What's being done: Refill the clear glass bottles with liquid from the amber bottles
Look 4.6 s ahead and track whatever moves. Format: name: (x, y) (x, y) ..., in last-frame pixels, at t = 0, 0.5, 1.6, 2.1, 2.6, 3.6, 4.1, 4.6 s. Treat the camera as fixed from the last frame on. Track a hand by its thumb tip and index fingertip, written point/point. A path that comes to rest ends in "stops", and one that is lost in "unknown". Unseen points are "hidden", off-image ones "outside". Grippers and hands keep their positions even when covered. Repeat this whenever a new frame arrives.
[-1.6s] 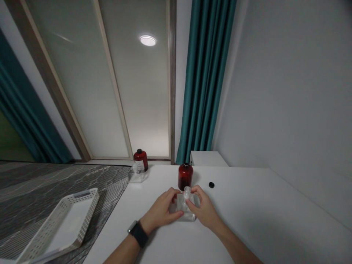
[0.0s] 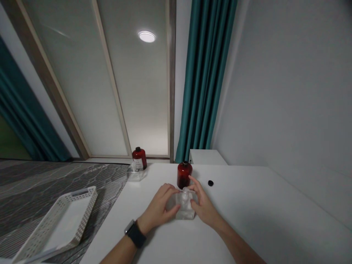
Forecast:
translucent pump top: (185, 194) (185, 194) (185, 195) (185, 195) (185, 194) (186, 194) (179, 195) (178, 196)
left hand: (179, 204)/(181, 195) (182, 201)/(181, 200) (182, 199)/(181, 200) (181, 199)/(181, 200) (179, 202)/(177, 190) (180, 206)/(181, 193) (180, 202)/(174, 199) (181, 203)/(173, 204)
right hand: (191, 202)/(188, 177) (189, 199)/(186, 179) (188, 201)/(185, 181) (187, 201)/(185, 182) (188, 201)/(186, 179) (188, 217)/(187, 181) (179, 221)/(183, 183) (180, 222)/(182, 183)

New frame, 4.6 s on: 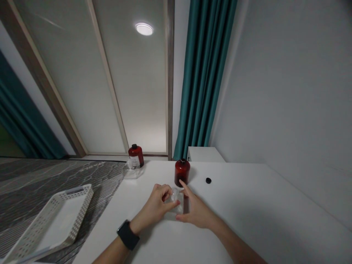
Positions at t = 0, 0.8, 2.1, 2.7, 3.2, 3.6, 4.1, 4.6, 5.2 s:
clear square glass bottle: (176, 203) (177, 203) (175, 207) (189, 194) (203, 172) (199, 167) stops
translucent pump top: (174, 194) (175, 195) (175, 197) (192, 185) (205, 164) (201, 159) stops
left hand: (178, 201)/(170, 202) (179, 202)/(171, 202) (171, 220)/(171, 198) (172, 200)/(175, 192) (173, 205)/(176, 202) (173, 204)/(176, 202) (174, 205)/(176, 203) (170, 188)/(170, 178) (182, 170)/(180, 160)
right hand: (176, 221)/(179, 181) (178, 221)/(179, 181) (180, 221)/(178, 183) (190, 203)/(188, 180) (202, 176)/(204, 163) (197, 168)/(201, 157) (201, 176)/(208, 160) (208, 180)/(204, 175) (204, 180)/(199, 178)

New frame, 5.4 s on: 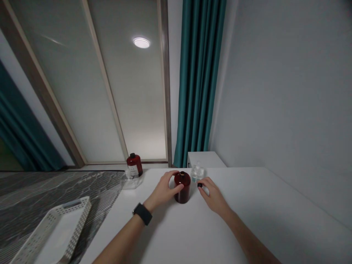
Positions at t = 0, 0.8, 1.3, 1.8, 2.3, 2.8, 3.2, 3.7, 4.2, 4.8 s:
amber bottle: (182, 188) (184, 207) stops
small black screw cap: (200, 185) (187, 184) (182, 190) (182, 190) (183, 190) (182, 191) (183, 192) (181, 193) (182, 196) (171, 204)
left hand: (181, 185)/(179, 172) (184, 207)/(183, 189) (182, 208)/(183, 189) (183, 208)/(182, 189) (182, 207)/(183, 189) (182, 208)/(183, 189) (182, 208)/(183, 189) (183, 208)/(182, 189) (179, 203)/(180, 186) (181, 202)/(171, 206)
right hand: (200, 187)/(196, 184) (192, 185)/(190, 184) (186, 194)/(183, 193) (186, 194)/(184, 193) (186, 196)/(184, 193) (186, 196)/(185, 194) (186, 196)/(185, 195) (186, 196)/(183, 190) (185, 210)/(183, 184) (181, 215)/(179, 191)

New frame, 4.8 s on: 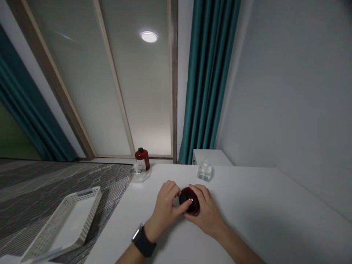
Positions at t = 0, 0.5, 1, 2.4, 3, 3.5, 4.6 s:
amber bottle: (190, 202) (191, 202) (190, 203) (185, 192) (175, 172) (174, 167) (173, 165)
small black screw cap: (183, 199) (182, 199) (181, 200) (186, 179) (177, 160) (176, 156) (176, 155)
left hand: (190, 197)/(180, 200) (186, 197)/(182, 202) (189, 200)/(182, 204) (187, 199)/(182, 178) (178, 175)/(173, 161) (178, 170)/(171, 157) (206, 170)/(206, 163)
right hand: (188, 210)/(188, 186) (190, 213)/(186, 185) (188, 215)/(184, 188) (198, 191)/(196, 178) (201, 192)/(196, 185) (202, 192)/(196, 187) (213, 184)/(213, 172)

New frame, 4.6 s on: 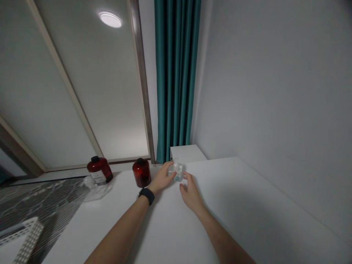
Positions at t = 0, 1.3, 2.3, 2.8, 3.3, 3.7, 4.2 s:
clear square glass bottle: (176, 172) (211, 165) (214, 160) (214, 159) (214, 158) (214, 160) hidden
translucent pump top: (176, 163) (211, 158) (215, 153) (215, 153) (215, 152) (215, 153) hidden
left hand: (175, 172)/(175, 164) (212, 167)/(207, 160) (214, 165)/(209, 152) (213, 165)/(208, 150) stops
right hand: (182, 185)/(182, 173) (224, 169)/(223, 164) (225, 166)/(224, 161) (224, 168)/(223, 163) (225, 169)/(223, 163) (223, 170)/(222, 164) (219, 169)/(221, 160)

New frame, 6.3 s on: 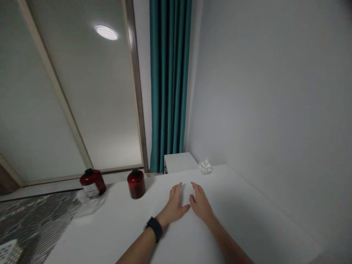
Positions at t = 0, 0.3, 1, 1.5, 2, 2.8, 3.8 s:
amber bottle: (136, 184) (136, 184) (136, 184) (138, 185) (145, 184) (163, 176) (161, 176)
small black screw cap: (135, 172) (135, 172) (135, 172) (135, 174) (143, 172) (163, 165) (162, 165)
clear square glass bottle: (89, 205) (89, 205) (89, 205) (88, 203) (126, 200) (144, 204) (153, 209)
left hand: (187, 206)/(183, 182) (170, 219)/(172, 197) (116, 207)/(120, 200) (90, 202)/(70, 198) (118, 206)/(113, 197) (135, 215)/(134, 200) (136, 221)/(141, 204)
right hand: (193, 196)/(190, 183) (182, 202)/(178, 189) (146, 198)/(148, 182) (133, 194)/(147, 174) (141, 192)/(151, 172) (165, 180)/(171, 169) (150, 218)/(153, 195)

